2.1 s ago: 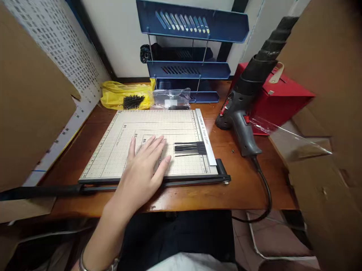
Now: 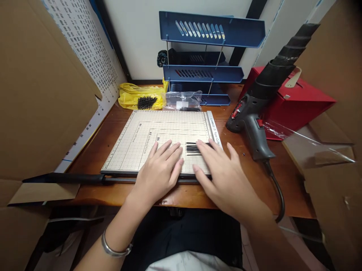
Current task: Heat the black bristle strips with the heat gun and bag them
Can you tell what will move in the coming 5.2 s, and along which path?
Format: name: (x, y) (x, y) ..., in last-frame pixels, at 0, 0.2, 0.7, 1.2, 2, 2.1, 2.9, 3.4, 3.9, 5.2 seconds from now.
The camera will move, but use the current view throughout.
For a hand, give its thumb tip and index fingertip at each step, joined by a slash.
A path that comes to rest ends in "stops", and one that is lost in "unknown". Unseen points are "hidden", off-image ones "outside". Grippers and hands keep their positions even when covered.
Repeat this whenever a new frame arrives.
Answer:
bunch of black bristle strips: (196, 148) (196, 148) (198, 149) (195, 148) (194, 147) (194, 147) (210, 148) stops
left hand: (180, 160)/(185, 149) (181, 158)/(184, 148) (189, 156)/(190, 142) (188, 154)/(191, 142) (189, 157)/(189, 141) (189, 158)/(189, 141) (207, 159)/(206, 141) (212, 163)/(211, 145) (215, 167)/(214, 150) (214, 164)/(205, 142)
right hand: (198, 163)/(196, 144) (193, 156)/(191, 137) (201, 159)/(203, 139) (194, 157)/(197, 140) (194, 158)/(197, 140) (194, 158)/(197, 140) (217, 156)/(224, 129) (219, 155)/(223, 131) (227, 154)/(228, 132) (218, 154)/(212, 139)

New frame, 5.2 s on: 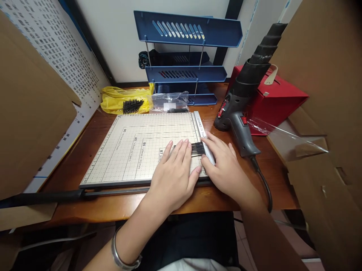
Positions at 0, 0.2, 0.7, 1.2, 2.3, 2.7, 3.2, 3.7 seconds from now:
left hand: (201, 167)/(193, 145) (204, 168)/(193, 146) (203, 169)/(195, 146) (205, 168)/(195, 146) (204, 169)/(194, 142) (181, 162)/(172, 136) (183, 168)/(173, 135) (185, 167)/(174, 135)
right hand: (205, 156)/(199, 140) (207, 147)/(203, 132) (197, 140)/(200, 124) (196, 139)/(200, 122) (239, 134)/(245, 117) (238, 132)/(241, 116) (263, 90)/(227, 87) (252, 94)/(225, 90)

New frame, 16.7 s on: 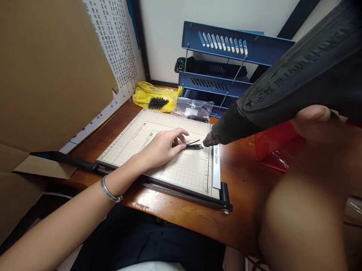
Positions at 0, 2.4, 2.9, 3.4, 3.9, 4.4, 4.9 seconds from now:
bunch of black bristle strips: (192, 146) (169, 149) (169, 149) (169, 149) (183, 149) (191, 149) (192, 154)
black and grey heat gun: hidden (308, 74) (280, 96) (264, 108) (271, 119) (277, 118) (278, 119)
left hand: (185, 146)/(189, 139) (157, 145)/(140, 158) unknown

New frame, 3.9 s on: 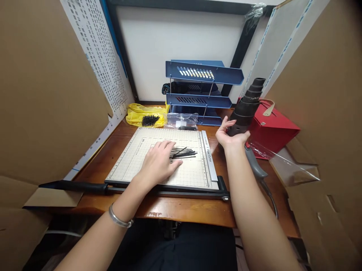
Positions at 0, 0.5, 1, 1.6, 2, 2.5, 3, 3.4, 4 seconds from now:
bunch of black bristle strips: (182, 153) (188, 153) (189, 155) (182, 155) (181, 156) (180, 155) (179, 153) (183, 154) (183, 152)
left hand: (181, 159)/(177, 145) (180, 155)/(179, 157) (179, 156)/(180, 161) (183, 160)/(179, 164) (184, 163)/(180, 173) (185, 177)/(179, 174) (182, 168)/(179, 170) (187, 165)/(181, 166) (187, 164)/(182, 168)
right hand: (250, 128)/(230, 118) (245, 134)/(231, 118) (201, 145)/(202, 156) (193, 159)/(192, 162) (193, 152)/(187, 151) (191, 149)/(183, 151) (188, 167)/(198, 172) (192, 163)/(200, 169) unknown

